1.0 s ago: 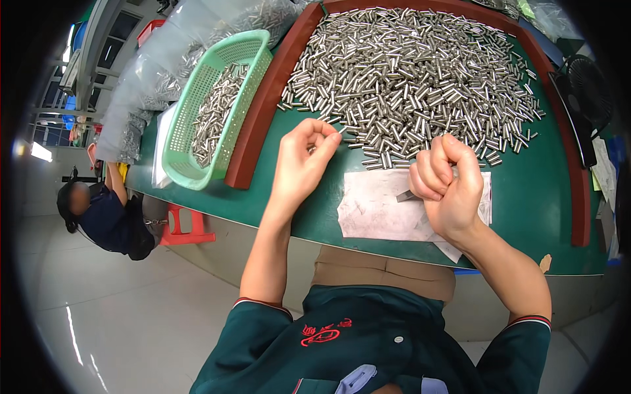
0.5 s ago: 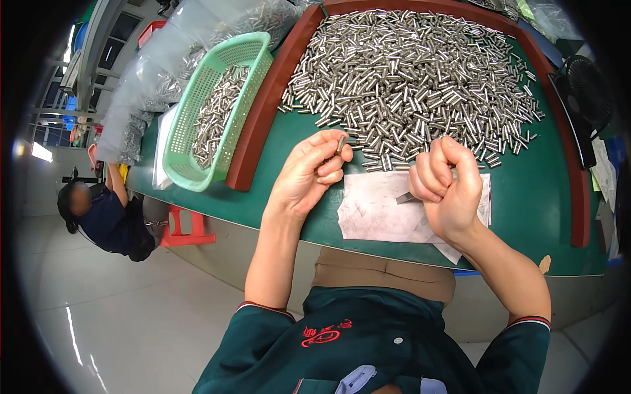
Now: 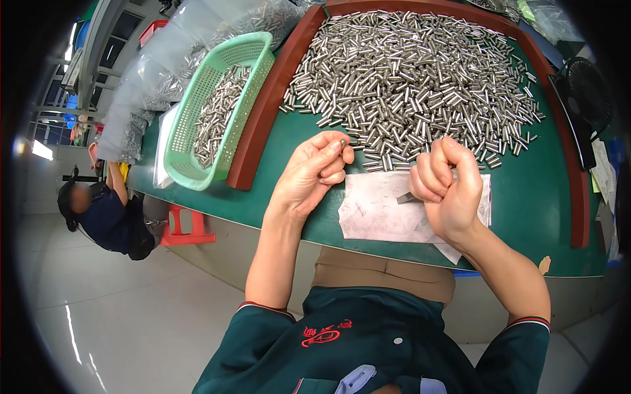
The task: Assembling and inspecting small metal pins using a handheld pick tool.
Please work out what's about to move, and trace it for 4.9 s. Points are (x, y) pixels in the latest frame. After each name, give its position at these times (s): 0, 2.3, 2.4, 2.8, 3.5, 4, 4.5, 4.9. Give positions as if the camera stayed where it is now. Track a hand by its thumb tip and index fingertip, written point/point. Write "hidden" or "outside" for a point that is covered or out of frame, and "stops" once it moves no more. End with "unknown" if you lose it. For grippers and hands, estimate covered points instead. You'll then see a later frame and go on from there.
small steel pin: hidden (332, 140) (331, 143) (329, 139) (329, 145) (390, 206) stops
left hand: (336, 141)/(346, 140) (326, 133)/(334, 135) (323, 131)/(331, 134) (318, 134)/(326, 135) (322, 133)/(334, 150) (384, 212)/(382, 202) (384, 210)/(376, 213) (384, 211)/(377, 211)

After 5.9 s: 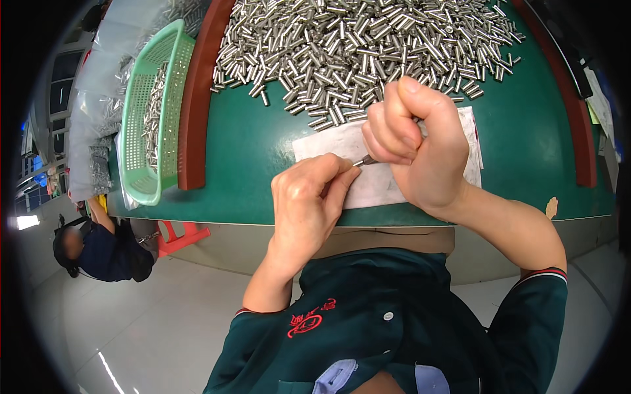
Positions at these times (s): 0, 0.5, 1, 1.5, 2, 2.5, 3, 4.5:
small steel pin: (358, 164) (357, 163) (358, 163) (352, 156) (315, 146) (282, 160) hidden hidden
left hand: (348, 172)/(341, 174) (348, 172)/(339, 175) (347, 172)/(338, 178) (342, 165)/(334, 169) (304, 144)/(317, 138) (248, 128)/(278, 148) (267, 108)/(263, 106) (269, 131)/(280, 128)
right hand: (402, 80)/(419, 137) (404, 73)/(422, 129) (385, 101)/(409, 160) (383, 89)/(402, 142) unknown

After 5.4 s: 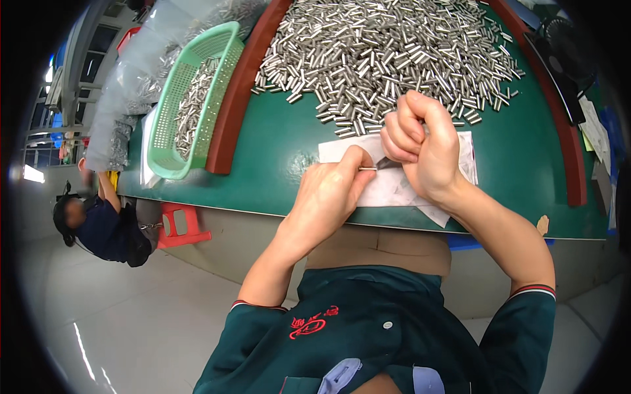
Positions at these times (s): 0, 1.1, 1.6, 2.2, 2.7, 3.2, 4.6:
small steel pin: (367, 168) (371, 170) (371, 170) (337, 151) (311, 141) hidden hidden
left hand: (368, 175)/(364, 167) (363, 174)/(356, 175) (364, 176)/(356, 176) (331, 147)/(341, 155) (293, 128)/(315, 141) (151, 73)/(155, 67) (313, 123)/(322, 119)

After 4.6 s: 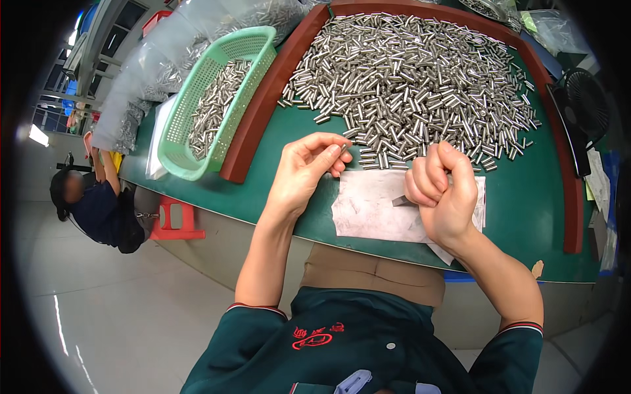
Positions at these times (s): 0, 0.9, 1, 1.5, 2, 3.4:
flat metal pick tool: (402, 201) (414, 199) (415, 197) (414, 198) hidden hidden
small steel pin: (343, 149) (393, 200) (393, 199) (392, 200) (392, 198) hidden
left hand: (337, 148)/(346, 145) (380, 205)/(379, 200) (382, 205)/(381, 200) (381, 205)/(380, 200) (381, 203)/(381, 197) (347, 150)/(340, 145)
right hand: (439, 144)/(444, 186) (450, 146)/(454, 182) (451, 146)/(455, 181) (453, 143)/(452, 189) (428, 153)/(430, 198) unknown

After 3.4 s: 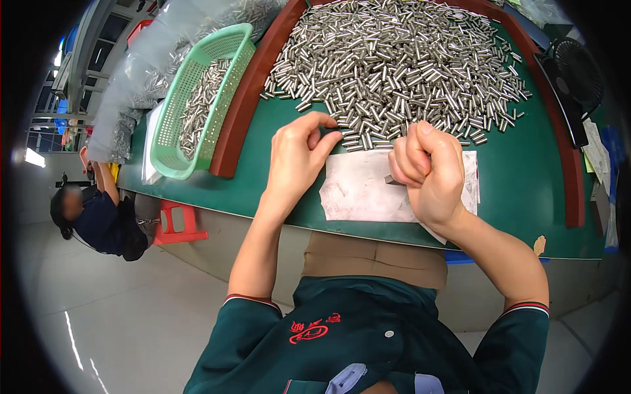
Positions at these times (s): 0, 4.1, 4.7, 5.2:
left hand: (331, 134)/(323, 130) (314, 110)/(300, 111) (327, 137)/(331, 132) (324, 134)/(334, 133)

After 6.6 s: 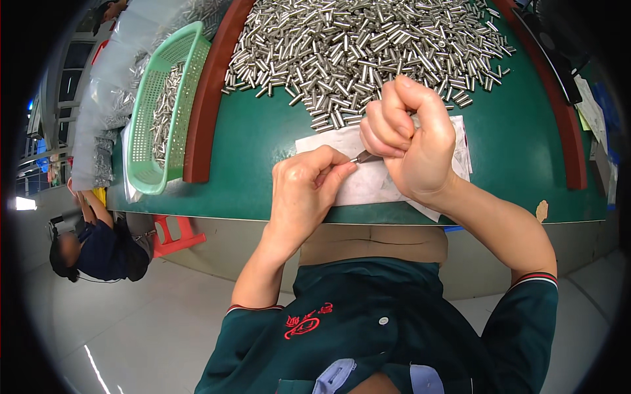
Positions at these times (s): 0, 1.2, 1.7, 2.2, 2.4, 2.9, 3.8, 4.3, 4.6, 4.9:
flat metal pick tool: (367, 157) (383, 135) (387, 129) (388, 130) (409, 105) (419, 99) (381, 141) (393, 133) stops
small steel pin: hidden hidden hidden hidden hidden hidden (299, 97) (299, 102) (295, 116) hidden
left hand: (347, 165)/(340, 164) (350, 164)/(340, 163) (353, 165)/(343, 166) (355, 167)/(344, 168) (350, 169)/(339, 172) (349, 168)/(337, 172) (293, 105)/(284, 104) (295, 107)/(295, 110) (291, 114)/(300, 108) (360, 156)/(340, 152)
right hand: (397, 82)/(410, 132) (386, 74)/(357, 92) (391, 75)/(371, 34) (397, 80)/(376, 34) (427, 59)/(403, 9) (445, 54)/(417, 10) (400, 62)/(365, 67) (409, 47)/(375, 53) (410, 46)/(376, 51) (406, 46)/(371, 49)

